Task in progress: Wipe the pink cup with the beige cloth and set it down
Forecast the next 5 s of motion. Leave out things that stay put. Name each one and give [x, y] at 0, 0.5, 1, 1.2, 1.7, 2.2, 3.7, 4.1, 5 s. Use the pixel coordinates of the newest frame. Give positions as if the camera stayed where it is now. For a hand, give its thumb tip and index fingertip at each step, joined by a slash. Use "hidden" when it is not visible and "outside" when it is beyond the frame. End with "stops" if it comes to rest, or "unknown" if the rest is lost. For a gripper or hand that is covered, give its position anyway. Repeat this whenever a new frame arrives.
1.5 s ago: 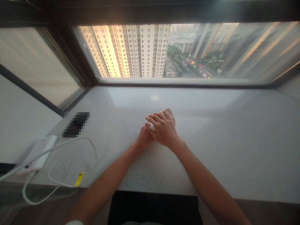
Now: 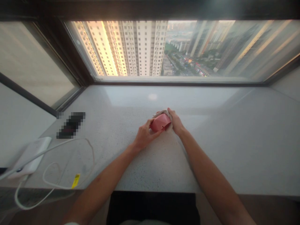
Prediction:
pink cup: [160, 122] [155, 127] [159, 124] [158, 123] [157, 125] [158, 127] [159, 123] [152, 128] [152, 120]
beige cloth: [164, 114] [157, 121] [161, 114] [160, 114] [160, 115] [163, 118] [165, 116] [154, 121] [153, 131]
right hand: [170, 105]/[157, 114] [151, 119]/[151, 118] [165, 106]/[156, 115] [164, 110]/[154, 115] [163, 109]/[154, 115] [159, 115]/[153, 116] [168, 110]/[159, 115] [152, 118]/[149, 114] [160, 119]/[150, 118]

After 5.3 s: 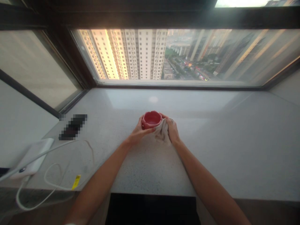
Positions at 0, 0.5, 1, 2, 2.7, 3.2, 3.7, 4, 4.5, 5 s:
pink cup: [152, 121] [153, 122] [153, 123] [153, 123] [153, 123] [153, 123] [153, 123] [153, 123] [165, 116] [210, 112]
beige cloth: [163, 131] [163, 132] [165, 149] [151, 153] stops
left hand: [155, 128]/[148, 114] [156, 130]/[150, 117] [144, 118]/[144, 115] [139, 123]/[138, 117] stops
right hand: [167, 116]/[159, 114] [165, 118]/[158, 117] [166, 128]/[161, 139] [169, 122]/[169, 115] [169, 122]/[169, 115] [169, 122]/[169, 115] [169, 122]/[169, 115] [170, 120]/[170, 114] [160, 122]/[158, 113] [198, 114]/[202, 105]

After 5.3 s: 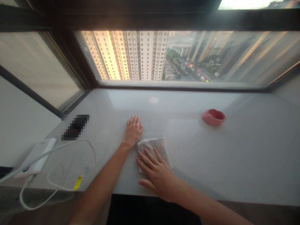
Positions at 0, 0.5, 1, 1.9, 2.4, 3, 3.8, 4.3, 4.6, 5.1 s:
pink cup: [214, 117] [214, 117] [214, 117] [214, 117] [214, 117] [186, 117] [159, 124] stops
beige cloth: [153, 154] [231, 147] [234, 147] [234, 147] [234, 147] [234, 147] [182, 155] [150, 160] [153, 160] [153, 160]
right hand: [143, 174]/[138, 154] [208, 138]/[214, 130] [172, 122]/[172, 116] [172, 122]/[172, 116] [180, 119]/[177, 115] [179, 117]/[182, 110] unknown

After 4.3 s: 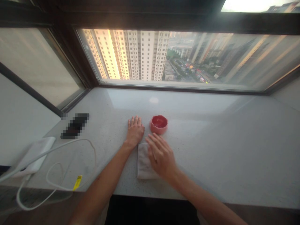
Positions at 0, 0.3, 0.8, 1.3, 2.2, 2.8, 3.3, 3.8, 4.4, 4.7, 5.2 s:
pink cup: [159, 124] [159, 124] [159, 124] [159, 124] [114, 113] [112, 115] [113, 114] [160, 123] [158, 125] stops
beige cloth: [150, 161] [153, 160] [153, 160] [153, 160] [153, 160] [107, 143] [107, 144] [107, 144] [154, 163] [158, 162] [158, 162]
left hand: [142, 125]/[140, 118] [142, 124]/[140, 118] [142, 125]/[140, 118] [141, 125]/[140, 118] [127, 118]/[125, 109] [119, 142]/[123, 132] [120, 112]/[108, 104] [167, 127]/[157, 112] [171, 152]/[160, 136] [135, 121]/[130, 113] [135, 120]/[130, 114]
right hand: [151, 145]/[147, 135] [180, 120]/[183, 115] [179, 122]/[181, 117] [179, 122]/[181, 117] [179, 122]/[181, 116] [179, 122]/[181, 116] [178, 122]/[180, 116] [179, 122]/[181, 116] [179, 122]/[181, 117] [179, 122]/[181, 117] [164, 150]/[165, 132]

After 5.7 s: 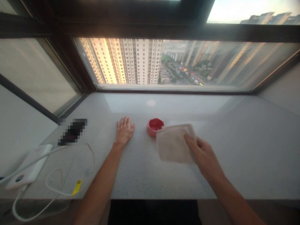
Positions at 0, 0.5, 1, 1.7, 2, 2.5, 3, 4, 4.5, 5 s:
pink cup: [155, 128] [154, 125] [154, 123] [155, 132] [157, 133] [154, 134] [157, 134] [154, 135] stops
beige cloth: [176, 144] [155, 124] [152, 128] [159, 137] [163, 142] [160, 138] [162, 146] [160, 140] [160, 140] [161, 147]
right hand: [185, 138]/[179, 140] [151, 132]/[152, 124] [150, 130]/[153, 132] [161, 122]/[158, 130] [165, 121]/[159, 128] [162, 124]/[157, 134] [165, 123]/[157, 133] [162, 126]/[157, 135] stops

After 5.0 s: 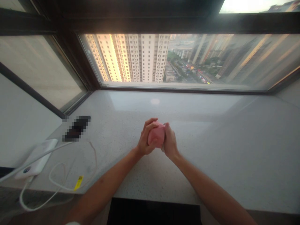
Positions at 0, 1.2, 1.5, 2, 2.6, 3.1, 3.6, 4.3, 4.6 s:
beige cloth: [163, 148] [165, 146] [165, 146] [166, 144] [164, 135] [164, 138] [164, 141] [164, 136] [166, 133]
left hand: [157, 141]/[158, 127] [159, 140]/[159, 125] [157, 138]/[159, 125] [157, 139]/[157, 121] [154, 135]/[157, 125] [156, 140]/[158, 127] [155, 136]/[159, 124] [154, 135]/[158, 126] [157, 138]/[158, 126]

